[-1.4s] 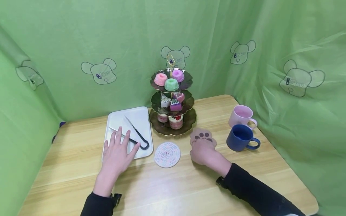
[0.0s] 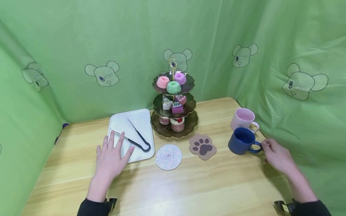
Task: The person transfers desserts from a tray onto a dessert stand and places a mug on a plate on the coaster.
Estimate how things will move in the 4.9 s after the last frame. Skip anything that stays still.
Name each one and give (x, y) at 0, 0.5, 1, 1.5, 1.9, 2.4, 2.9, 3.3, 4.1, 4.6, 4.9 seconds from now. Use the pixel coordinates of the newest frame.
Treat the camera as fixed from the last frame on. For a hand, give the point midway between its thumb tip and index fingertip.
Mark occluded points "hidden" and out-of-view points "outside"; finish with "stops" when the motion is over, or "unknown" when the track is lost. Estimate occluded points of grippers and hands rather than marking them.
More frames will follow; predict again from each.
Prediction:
dark blue mug: (242, 141) (242, 142) (239, 141) (218, 136) (191, 138) (170, 147) (168, 149) stops
right hand: (263, 143) (260, 145) (254, 149) (233, 144) (207, 143) (186, 150) (183, 153) (182, 154) (267, 117) (261, 124) (255, 127)

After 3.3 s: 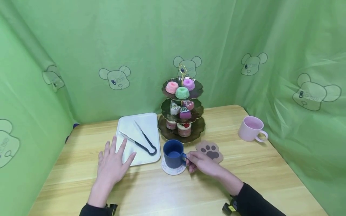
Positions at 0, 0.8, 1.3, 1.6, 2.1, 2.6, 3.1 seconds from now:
pink mug: (251, 128) (251, 128) (251, 128) (251, 129) (249, 128) (227, 134) (213, 143)
right hand: (188, 159) (276, 125) (269, 132) (264, 135) (260, 136) (241, 142) (227, 150)

